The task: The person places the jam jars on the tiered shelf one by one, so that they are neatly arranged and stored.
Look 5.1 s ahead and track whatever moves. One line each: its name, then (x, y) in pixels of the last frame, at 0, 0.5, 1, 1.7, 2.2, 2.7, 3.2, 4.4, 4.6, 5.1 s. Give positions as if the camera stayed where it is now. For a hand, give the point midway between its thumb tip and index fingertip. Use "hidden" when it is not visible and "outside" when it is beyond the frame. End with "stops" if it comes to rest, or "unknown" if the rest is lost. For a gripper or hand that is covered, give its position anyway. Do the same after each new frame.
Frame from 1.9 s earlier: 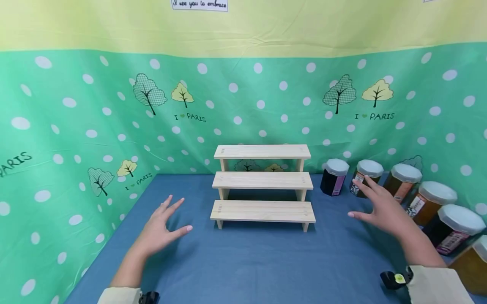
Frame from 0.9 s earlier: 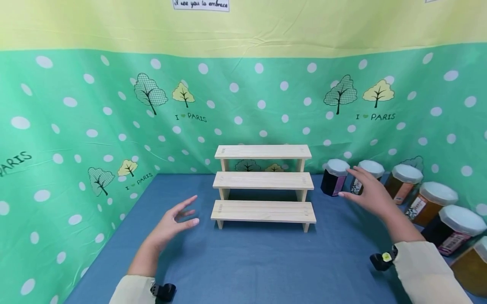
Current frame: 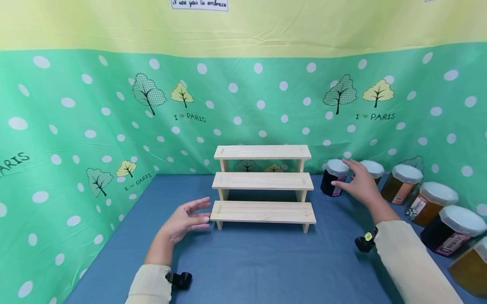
dark jam jar with pink label: (334, 177) (334, 177) (334, 178) (332, 183) (332, 183) (335, 181) (338, 177) (334, 164) (330, 162) (317, 159)
right hand: (337, 171) (336, 170) (338, 171) (336, 174) (337, 173) (340, 171) (344, 166) (339, 151) (334, 150) (320, 147)

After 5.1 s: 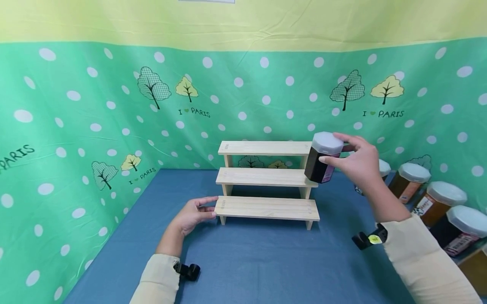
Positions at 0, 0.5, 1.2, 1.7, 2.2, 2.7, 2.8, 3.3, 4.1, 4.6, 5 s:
dark jam jar with pink label: (323, 157) (308, 156) (286, 153) (272, 146) (266, 136) (265, 134) (263, 133) (246, 132) (234, 130) stops
right hand: (326, 145) (311, 143) (287, 141) (271, 133) (265, 123) (264, 120) (262, 120) (247, 120) (233, 120) (238, 119) (242, 124)

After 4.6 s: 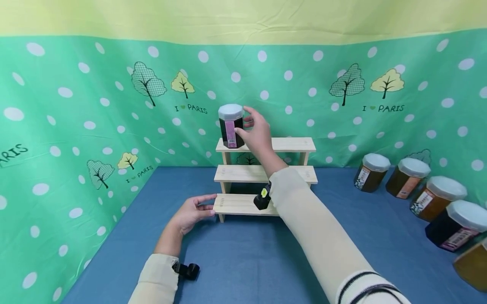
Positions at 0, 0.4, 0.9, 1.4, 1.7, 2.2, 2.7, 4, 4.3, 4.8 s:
right hand: (236, 116) (240, 120) (246, 122) (259, 129) (268, 135) (282, 143) (292, 156) (325, 174) (330, 173) (354, 167)

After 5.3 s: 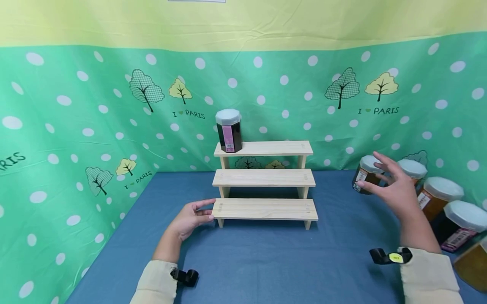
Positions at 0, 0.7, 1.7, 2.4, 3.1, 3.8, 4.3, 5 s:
amber jam jar with white floral label: (369, 175) (369, 175) (369, 175) (367, 176) (362, 184) (357, 187) (351, 187) (344, 185)
right hand: (367, 167) (379, 172) (378, 169) (375, 169) (371, 175) (366, 177) (360, 177) (353, 175)

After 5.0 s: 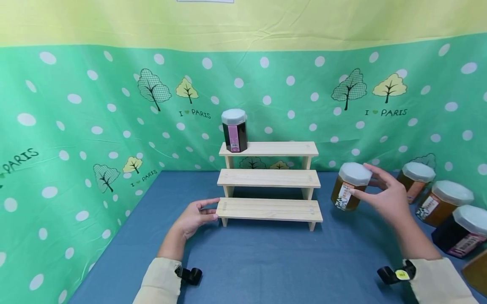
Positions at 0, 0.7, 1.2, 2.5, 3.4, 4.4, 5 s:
amber jam jar with white floral label: (350, 187) (345, 183) (337, 181) (309, 163) (291, 150) (285, 137) (292, 134)
right hand: (359, 177) (354, 172) (345, 169) (313, 151) (294, 136) (287, 124) (295, 120)

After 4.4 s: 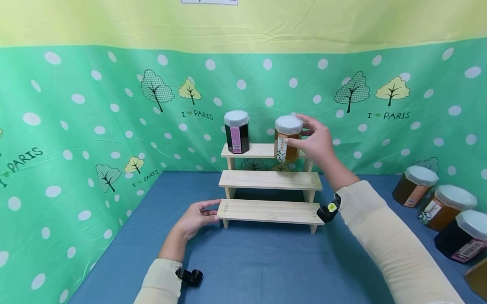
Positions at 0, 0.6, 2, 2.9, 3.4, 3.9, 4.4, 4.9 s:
amber jam jar with white floral label: (288, 139) (294, 136) (300, 133) stops
right hand: (289, 126) (297, 122) (316, 133) (326, 154) (343, 165) (357, 173) (374, 187) (400, 196)

